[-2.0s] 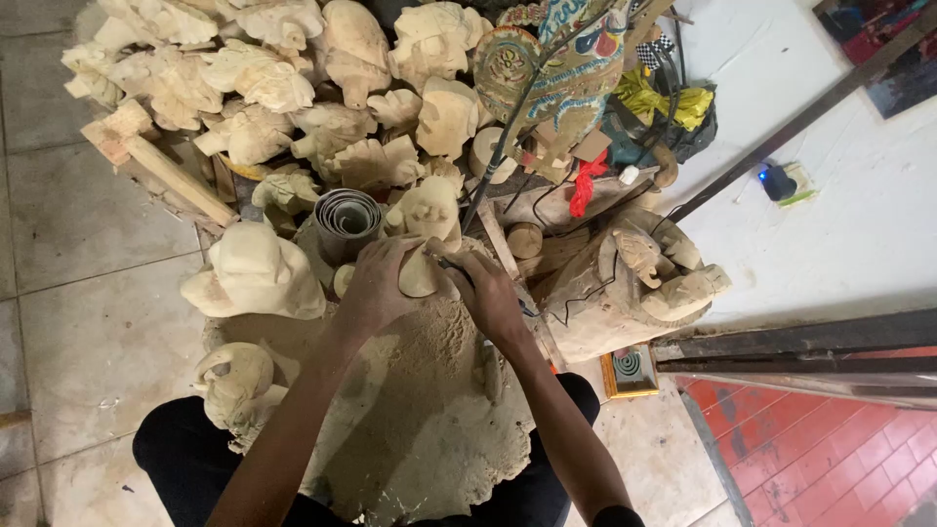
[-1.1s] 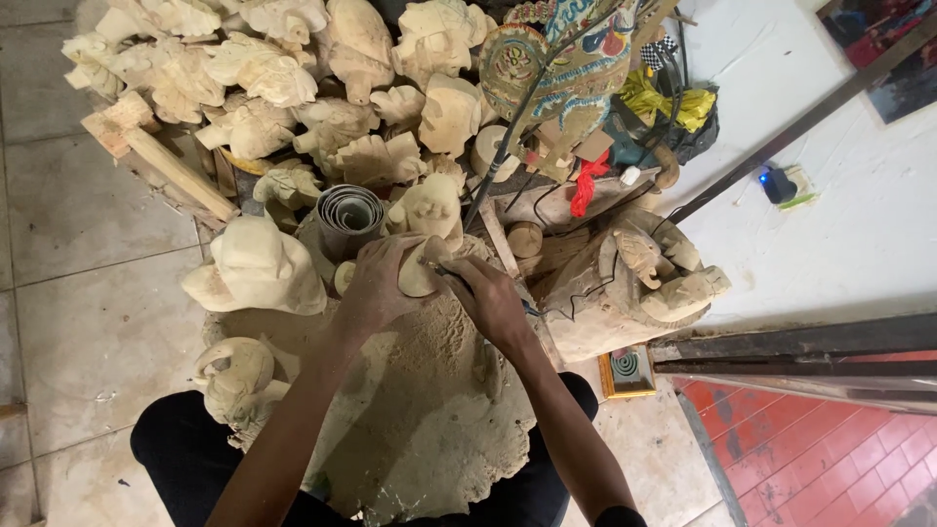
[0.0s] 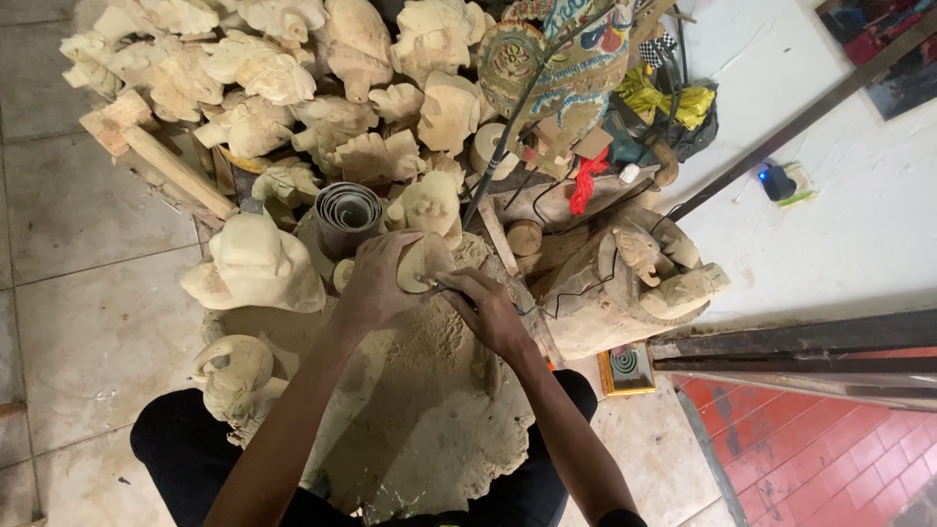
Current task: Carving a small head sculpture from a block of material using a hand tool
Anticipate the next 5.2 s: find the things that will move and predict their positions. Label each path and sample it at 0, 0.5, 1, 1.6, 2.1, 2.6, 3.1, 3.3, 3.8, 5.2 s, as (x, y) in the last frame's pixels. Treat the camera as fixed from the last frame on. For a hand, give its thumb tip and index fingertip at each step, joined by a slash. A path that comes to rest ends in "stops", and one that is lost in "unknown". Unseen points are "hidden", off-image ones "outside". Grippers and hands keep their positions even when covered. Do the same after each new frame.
black corded rotary carving tool: (468, 302) (467, 309) (464, 310) (460, 315) (460, 316) (465, 303) (471, 284) (471, 280) (473, 283) (477, 276)
right hand: (442, 293)/(438, 280) (443, 298)/(438, 281) (444, 298)/(442, 283) (440, 302)/(437, 287) (435, 301)/(433, 287) (442, 289)/(437, 274) (443, 272)/(440, 261) (443, 267)/(441, 256) stops

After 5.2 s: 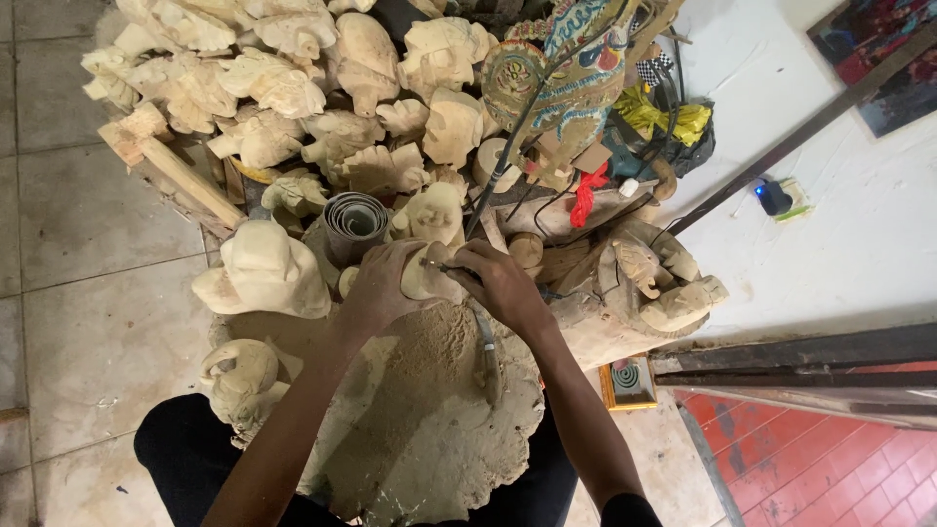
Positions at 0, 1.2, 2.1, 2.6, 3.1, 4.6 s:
black corded rotary carving tool: (479, 281) (478, 292) (471, 314) (471, 309) (474, 294) (471, 302)
right hand: (448, 269)/(448, 265) (439, 297)/(444, 289) (442, 307)/(446, 298) (450, 295)/(448, 287) (460, 281)/(461, 281) (448, 288)/(452, 285)

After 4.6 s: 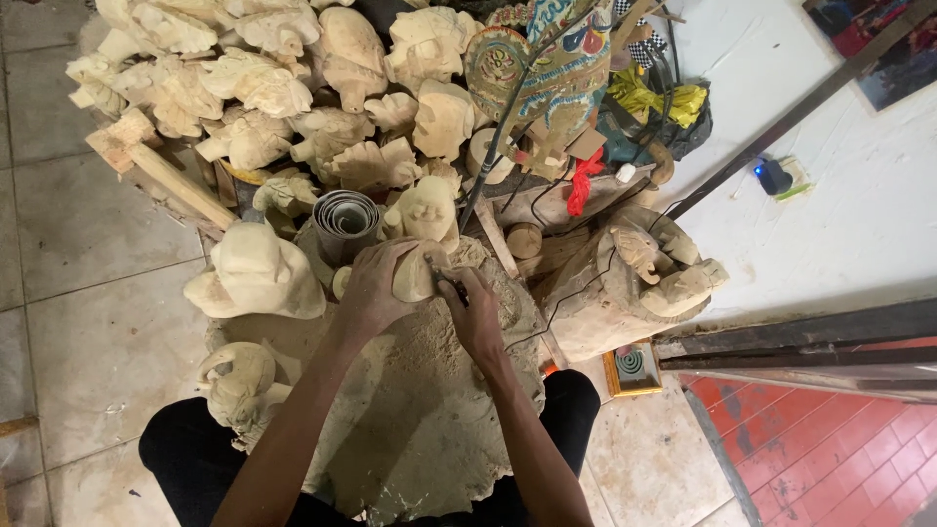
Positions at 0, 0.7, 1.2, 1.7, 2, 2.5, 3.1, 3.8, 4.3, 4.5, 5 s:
small carved wooden head: (408, 275) (411, 278) (408, 278) (410, 276) (411, 275) (409, 277) (412, 276) (410, 277) (413, 276) (414, 276) (425, 263)
black corded rotary carving tool: (464, 296) (471, 290) (463, 294) (469, 290) (472, 288) (461, 301) (476, 295) (464, 306) (459, 320) (464, 319) (502, 296)
right hand: (440, 283)/(444, 280) (453, 273)/(455, 272) (435, 278)/(440, 273) (448, 274)/(451, 271) (453, 275)/(456, 273) (432, 291)/(436, 284) (457, 284)/(460, 281) (434, 292)/(436, 282) (430, 321)/(430, 308) (433, 319)/(436, 307) (481, 281)/(487, 273)

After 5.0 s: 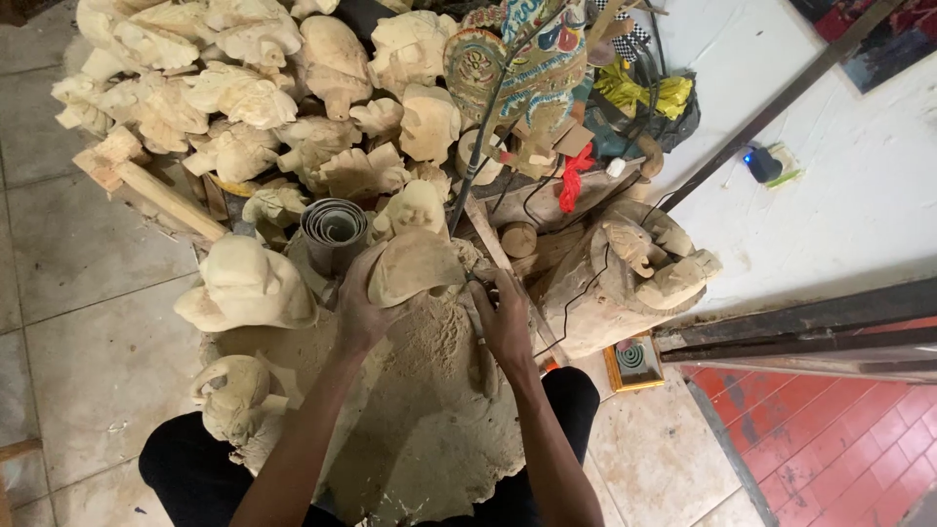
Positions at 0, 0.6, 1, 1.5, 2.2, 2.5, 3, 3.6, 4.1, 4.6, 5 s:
black corded rotary carving tool: (492, 297) (506, 284) (487, 302) (473, 292) (483, 266) (481, 252) (487, 253) (501, 265) (508, 277) (499, 257) (489, 256)
left hand: (427, 295)/(387, 244) (422, 287)/(372, 241) (422, 290)/(371, 248) (410, 307)/(378, 221) (399, 314)/(392, 232) (404, 307)/(400, 232) (399, 302)/(399, 231) (418, 308)/(402, 231) (421, 305)/(401, 232) stops
right hand: (470, 283)/(476, 274) (486, 269)/(486, 255) (481, 254)/(478, 242) (459, 254)/(457, 237) (460, 259)/(453, 245) (446, 254)/(443, 240) (453, 253)/(445, 243) (463, 268)/(458, 264) (471, 284)/(465, 280) (468, 255)/(468, 253) (461, 250)/(460, 251)

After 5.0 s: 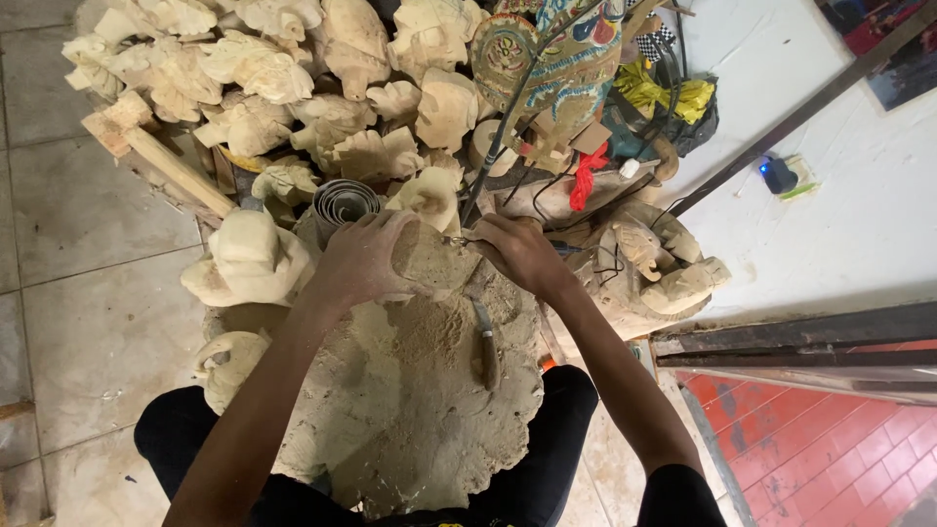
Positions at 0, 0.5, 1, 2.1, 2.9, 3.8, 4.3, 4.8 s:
black corded rotary carving tool: (504, 249) (511, 262) (523, 273) (525, 277) (524, 281) (527, 290) (526, 292) (515, 295)
left hand: (437, 298)/(419, 216) (426, 294)/(422, 217) (421, 289)/(421, 215) (422, 296)/(420, 217) (433, 287)/(415, 216) (450, 280)/(403, 210) (449, 280)/(407, 212) (454, 274)/(396, 214)
right hand: (476, 241)/(474, 241) (481, 259)/(481, 260) (486, 275)/(490, 278) (487, 281)/(488, 279) (487, 276)/(488, 277) (485, 278)/(488, 278) (481, 283)/(484, 282) (471, 277)/(475, 272)

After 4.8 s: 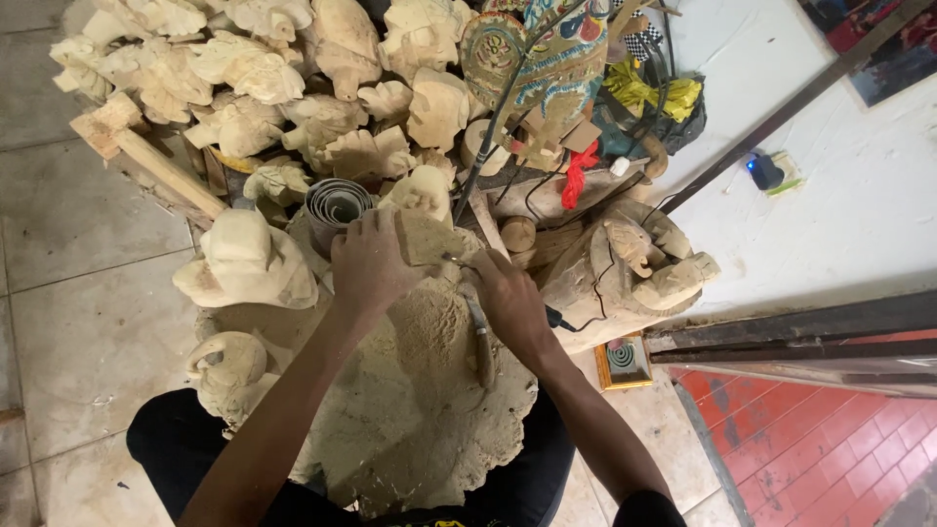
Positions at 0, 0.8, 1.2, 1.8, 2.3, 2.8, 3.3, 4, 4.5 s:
black corded rotary carving tool: (508, 291) (499, 285) (494, 289) (493, 273) (490, 273) (490, 265) (487, 259) (481, 252) (478, 253)
left hand: (448, 270)/(389, 212) (425, 275)/(386, 214) (435, 269)/(395, 212) (434, 267)/(391, 210) (442, 262)/(395, 209) (443, 265)/(394, 210) (447, 266)/(390, 206) (432, 264)/(391, 212) (418, 280)/(391, 208)
right hand: (464, 274)/(468, 269) (470, 269)/(469, 263) (461, 273)/(461, 264) (466, 257)/(465, 253) (462, 256)/(462, 253) (463, 250)/(461, 244) (459, 242)/(461, 236) (451, 234)/(450, 230) (445, 239)/(448, 228)

